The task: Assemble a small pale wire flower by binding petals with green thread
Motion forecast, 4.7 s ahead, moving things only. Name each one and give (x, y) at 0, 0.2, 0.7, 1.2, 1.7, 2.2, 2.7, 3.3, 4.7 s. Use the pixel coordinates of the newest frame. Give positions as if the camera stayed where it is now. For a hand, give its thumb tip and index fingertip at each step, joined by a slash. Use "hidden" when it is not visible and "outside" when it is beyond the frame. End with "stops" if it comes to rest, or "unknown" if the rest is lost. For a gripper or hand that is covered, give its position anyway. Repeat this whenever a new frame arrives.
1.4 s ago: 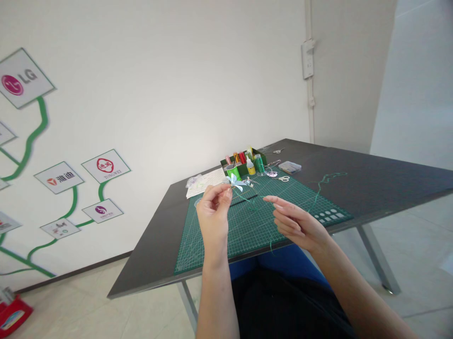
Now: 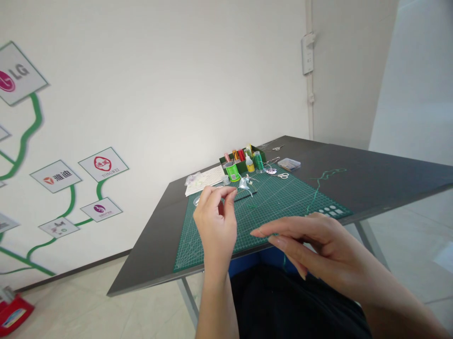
pale blue wire flower: (243, 186) (245, 187) (252, 192) (253, 193) (250, 190) (249, 188) (249, 187) (247, 190) (254, 198)
green thread: (273, 236) (285, 239) (263, 169) (237, 157) (288, 222) (290, 231) (266, 235) (274, 269) (241, 158)
left hand: (233, 191)/(237, 193) (234, 192)/(239, 194) (240, 195)/(246, 198) (240, 195)/(247, 198) (238, 193)/(243, 196) (235, 191)/(241, 195) (234, 193)/(241, 197) (234, 194)/(240, 198) (238, 200)/(245, 204)
right hand: (271, 239)/(251, 236) (283, 238)/(260, 237) (257, 168)/(240, 168) (234, 151)/(225, 152) (236, 175)/(228, 178) (244, 200)/(235, 203) (263, 239)/(247, 241) (285, 275)/(261, 276) (242, 150)/(226, 152)

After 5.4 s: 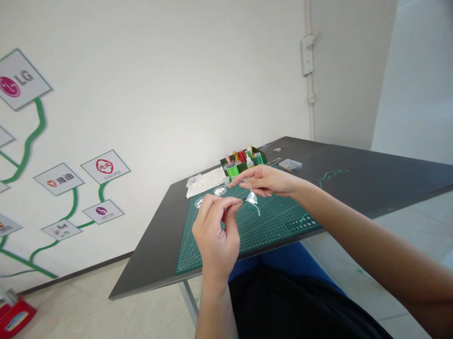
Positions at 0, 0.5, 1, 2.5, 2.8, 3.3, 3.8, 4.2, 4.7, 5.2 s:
pale blue wire flower: (252, 198) (239, 192) (234, 189) (248, 189) (247, 189) (251, 188) (253, 188) (249, 186) (258, 192) (268, 200)
green thread: (241, 188) (273, 232) (265, 225) (293, 252) (251, 208) (274, 236) (277, 235) (258, 221) (289, 224) (262, 163)
left hand: (235, 202)/(242, 204) (225, 198)/(230, 198) (224, 194)/(229, 191) (236, 192)/(242, 191) (234, 194)/(240, 192) (235, 198)/(244, 189) (240, 198)/(247, 200) (237, 198)/(244, 198) (239, 200)/(250, 196) (241, 209)/(256, 204)
right hand: (241, 187)/(229, 188) (249, 211)/(238, 213) (264, 226)/(249, 226) (258, 213)/(245, 194) (248, 207)/(233, 193) (258, 207)/(242, 198) (264, 207)/(246, 199) (268, 230)/(247, 225) (306, 223)/(276, 226) (273, 158)/(249, 154)

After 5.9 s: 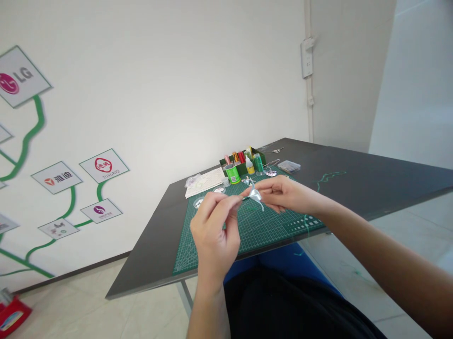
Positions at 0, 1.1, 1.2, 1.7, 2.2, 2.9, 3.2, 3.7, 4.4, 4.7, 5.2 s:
pale blue wire flower: (256, 196) (246, 189) (248, 190) (257, 194) (255, 195) (245, 187) (242, 183) (233, 181) (245, 186) (236, 185) (247, 189)
green thread: (303, 226) (293, 246) (301, 247) (284, 191) (241, 174) (268, 223) (270, 216) (291, 236) (288, 242) (298, 229) (293, 253)
left hand: (233, 204)/(245, 203) (230, 198)/(239, 197) (231, 200)/(242, 198) (237, 201)/(249, 200) (237, 201)/(247, 201) (234, 196)/(239, 199) (238, 193)/(239, 197) (235, 192)/(233, 195) (241, 196)/(242, 199) (234, 195)/(235, 197) (242, 199)/(244, 202)
right hand: (253, 199)/(241, 195) (304, 246)/(286, 252) (311, 249)/(292, 254) (296, 188)/(271, 190) (241, 160)/(228, 159) (256, 212)/(244, 213) (266, 216)/(252, 211) (288, 211)/(269, 193) (258, 212)/(246, 182) (287, 203)/(279, 191) (260, 219)/(247, 190)

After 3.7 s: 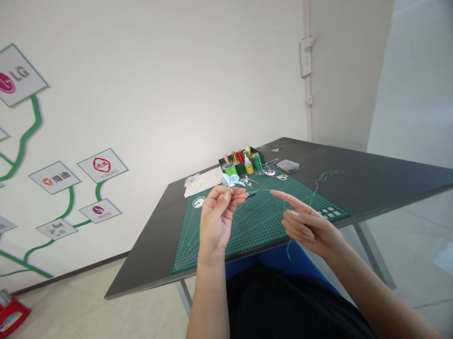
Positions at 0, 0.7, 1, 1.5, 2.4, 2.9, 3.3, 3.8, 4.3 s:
pale blue wire flower: (231, 181) (243, 186) (234, 185) (245, 188) (248, 191) (260, 195) (266, 199) (254, 193) (244, 189)
green thread: (289, 235) (285, 241) (297, 228) (291, 252) (283, 226) (297, 210) (248, 174) (295, 233) (260, 240)
left hand: (233, 191)/(231, 194) (239, 195)/(240, 199) (232, 194)/(233, 197) (240, 199)/(242, 202) (242, 198)/(244, 200) (252, 205)/(258, 209) (254, 208)/(260, 213) (244, 203)/(248, 209) (234, 200)/(238, 206)
right hand: (286, 211)/(268, 193) (256, 211)/(245, 182) (285, 202)/(278, 191) (257, 218)/(246, 189) (270, 216)/(257, 219) (279, 206)/(264, 201) (247, 171)/(233, 163) (243, 208)/(237, 210) (258, 247)/(245, 246)

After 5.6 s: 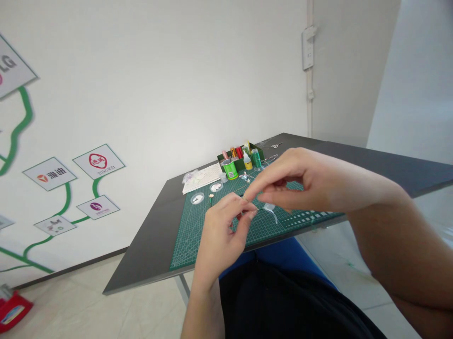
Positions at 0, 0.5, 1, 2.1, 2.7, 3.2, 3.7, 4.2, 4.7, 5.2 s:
pale blue wire flower: (269, 206) (263, 200) (248, 190) (250, 188) (253, 190) (250, 189) (254, 192) (261, 197) (258, 196) (258, 196)
green thread: (256, 201) (304, 218) (292, 240) (277, 247) (279, 246) (265, 222) (280, 229) (243, 169) (241, 179) (241, 175)
left hand: (252, 211)/(260, 217) (247, 206)/(254, 211) (241, 199)/(242, 203) (245, 199)/(246, 203) (241, 200)/(245, 207) (239, 198)/(243, 204) (241, 199)/(247, 202) (246, 203)/(252, 206) stops
right hand: (264, 197)/(249, 201) (246, 189)/(237, 191) (255, 212)/(246, 210) (250, 215)/(240, 196) (262, 210)/(246, 202) (270, 225)/(252, 221) (288, 230)/(265, 231) (244, 164)/(227, 166) (239, 173)/(226, 174) (241, 168)/(229, 167)

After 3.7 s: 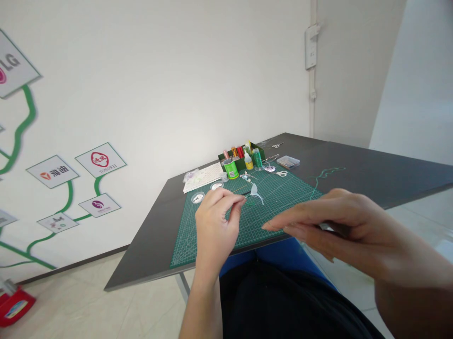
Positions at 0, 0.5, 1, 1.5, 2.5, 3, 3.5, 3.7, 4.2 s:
pale blue wire flower: (254, 191) (262, 197) (258, 195) (258, 195) (248, 187) (253, 190) (258, 194) (259, 195) (263, 200)
green thread: (280, 229) (243, 168) (242, 179) (241, 175) (278, 239) (280, 251) (279, 231) (267, 207) (246, 177)
left hand: (241, 199)/(247, 202) (246, 203)/(253, 206) (243, 202)/(250, 204) (244, 203)/(250, 206) (239, 196)/(243, 200) (242, 200)/(248, 203) (245, 202)/(252, 206) (247, 203)/(254, 208) (250, 208)/(257, 211)
right hand: (287, 230)/(265, 231) (245, 163)/(228, 165) (239, 172)/(227, 174) (241, 168)/(229, 167) (282, 237)/(266, 240) (293, 260)/(272, 260) (292, 230)/(266, 235) (277, 206)/(254, 212) (248, 171)/(233, 175)

